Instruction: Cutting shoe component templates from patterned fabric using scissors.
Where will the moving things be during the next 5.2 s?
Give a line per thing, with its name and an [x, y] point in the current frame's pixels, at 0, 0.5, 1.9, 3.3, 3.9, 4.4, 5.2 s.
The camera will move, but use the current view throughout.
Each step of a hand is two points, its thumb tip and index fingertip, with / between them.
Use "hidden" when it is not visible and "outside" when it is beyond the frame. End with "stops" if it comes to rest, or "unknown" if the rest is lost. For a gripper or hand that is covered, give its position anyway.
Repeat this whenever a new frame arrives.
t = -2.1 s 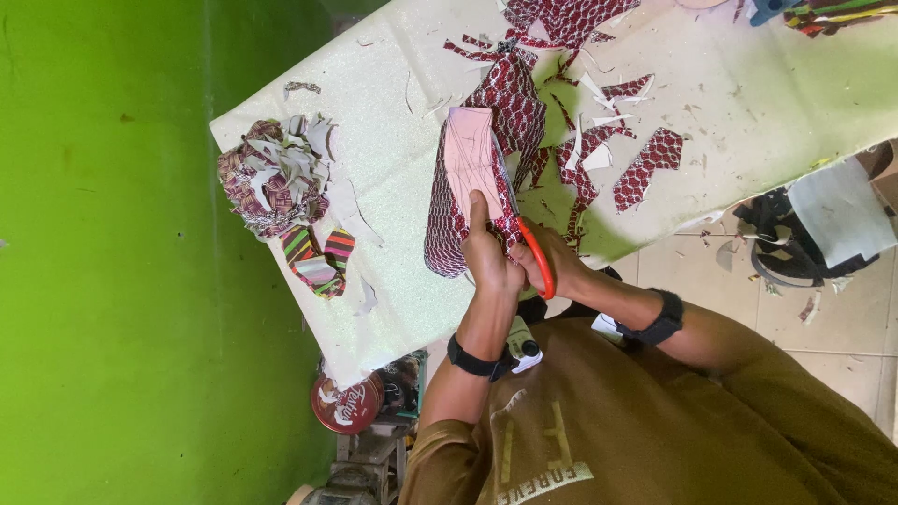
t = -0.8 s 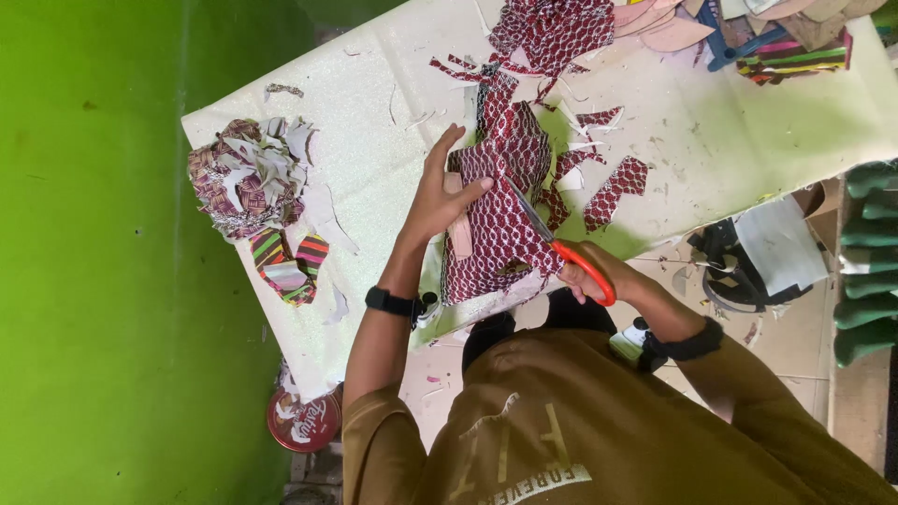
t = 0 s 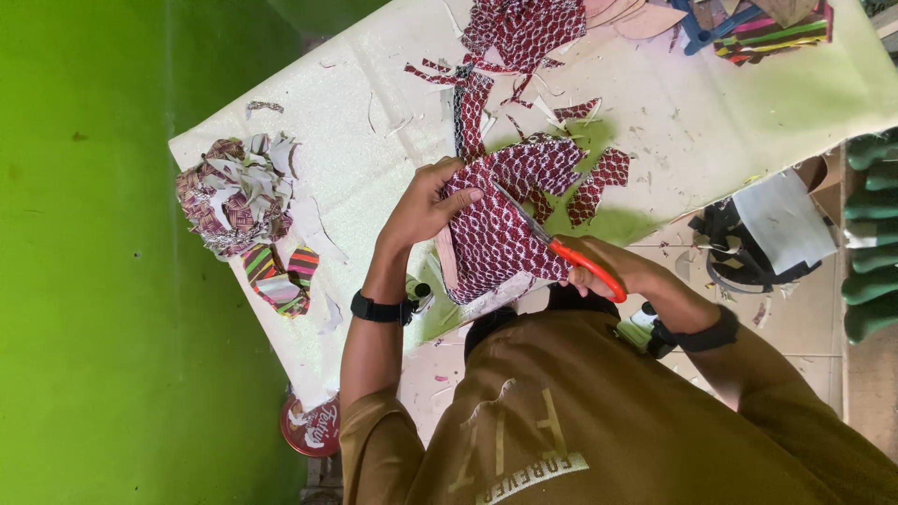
orange-handled scissors: [553, 244] [541, 247] [530, 241] [583, 184] [578, 187] [578, 169] [571, 208]
pink curved paper template: [446, 255] [446, 255] [446, 255] [446, 255] [446, 255] [446, 255] [468, 213]
maroon and white patterned fabric sheet: [501, 220] [493, 225] [485, 230] [511, 196] [498, 202] [485, 188] [485, 188]
left hand: [483, 195]/[479, 185] [472, 204]/[461, 196] [468, 207]/[460, 199] [514, 146]/[502, 141] [464, 154]/[448, 135] [404, 297]/[379, 290] [444, 234]/[438, 239]
right hand: [564, 274]/[559, 266] [555, 277]/[550, 270] [555, 278]/[547, 269] [603, 207]/[593, 212] [587, 203]/[593, 214] [597, 185]/[594, 192] [557, 246]/[561, 223]

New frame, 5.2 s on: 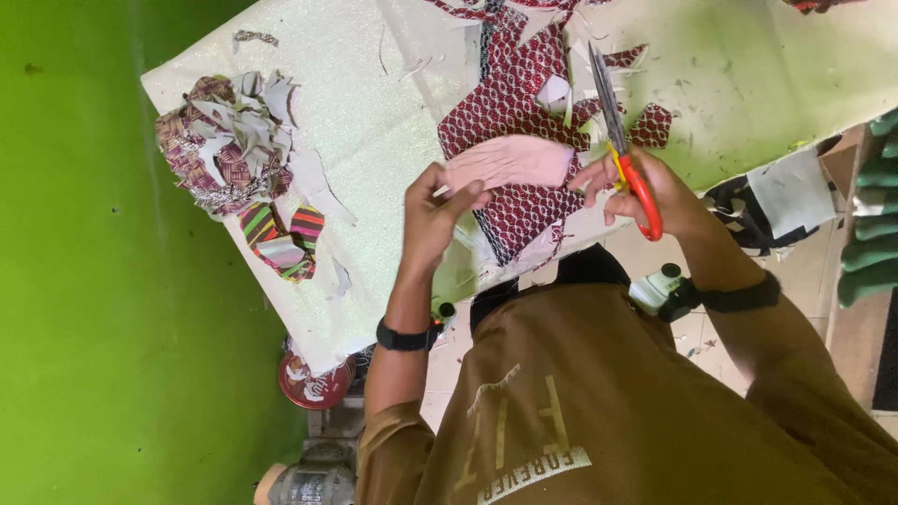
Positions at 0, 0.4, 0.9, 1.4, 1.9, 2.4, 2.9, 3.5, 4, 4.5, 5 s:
orange-handled scissors: [622, 157] [767, 75] [872, 40] outside [837, 3] [815, 0] outside [597, 65] [526, 127] [523, 143] [526, 135]
pink curved paper template: [511, 160] [651, 129] [740, 107] [749, 83] [727, 94] [716, 97] [713, 93] [537, 138] [497, 185] [494, 190] [486, 192]
maroon and white patterned fabric sheet: [508, 129] [508, 129] [522, 138] [514, 136] [497, 149] [501, 141] [491, 96] [455, 174] [440, 192] stops
left hand: [475, 183]/[467, 188] [634, 187]/[627, 155] [580, 161]/[585, 160] [570, 133]/[576, 135] [545, 170]/[542, 175] [527, 148]/[531, 141] [477, 140]/[456, 123] [476, 221]/[430, 172] [480, 239]/[456, 185] [481, 245]/[460, 191] [474, 219]/[454, 191]
right hand: [602, 201]/[608, 174] [701, 122]/[732, 103] [811, 84]/[841, 73] [821, 51]/[852, 42] [792, 58]/[816, 45] [777, 61]/[797, 43] [774, 56]/[796, 40] [574, 115]/[588, 107] [519, 168]/[535, 156] [515, 176]/[527, 167] [518, 167]/[529, 154]

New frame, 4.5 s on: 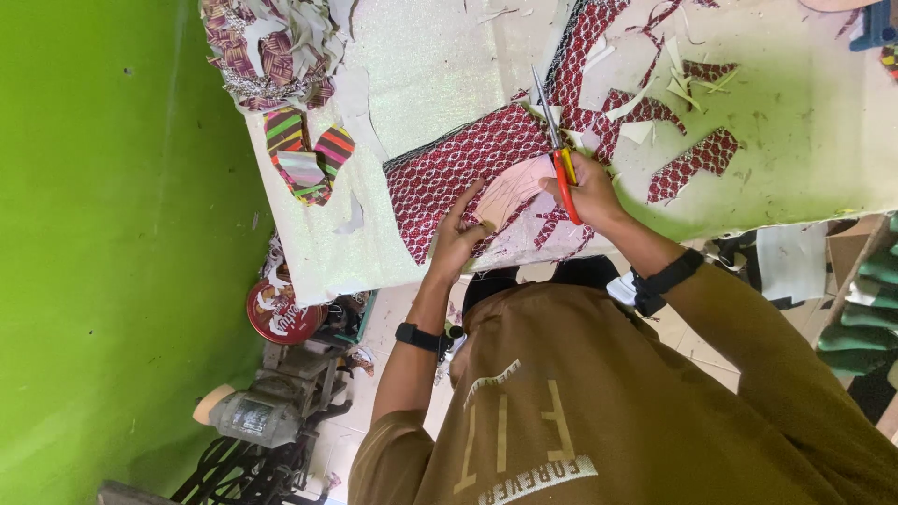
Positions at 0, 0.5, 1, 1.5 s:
orange-handled scissors: [558, 151] [563, 145] [586, 168] [575, 158]
pink curved paper template: [514, 189] [505, 189] [500, 184] [502, 171]
left hand: [487, 241]/[482, 181] [487, 213]/[476, 180] [478, 208]/[479, 189] [478, 199]/[477, 181]
right hand: [541, 183]/[555, 177] [546, 174]/[560, 164] [569, 196]/[582, 194] [553, 179]/[553, 180]

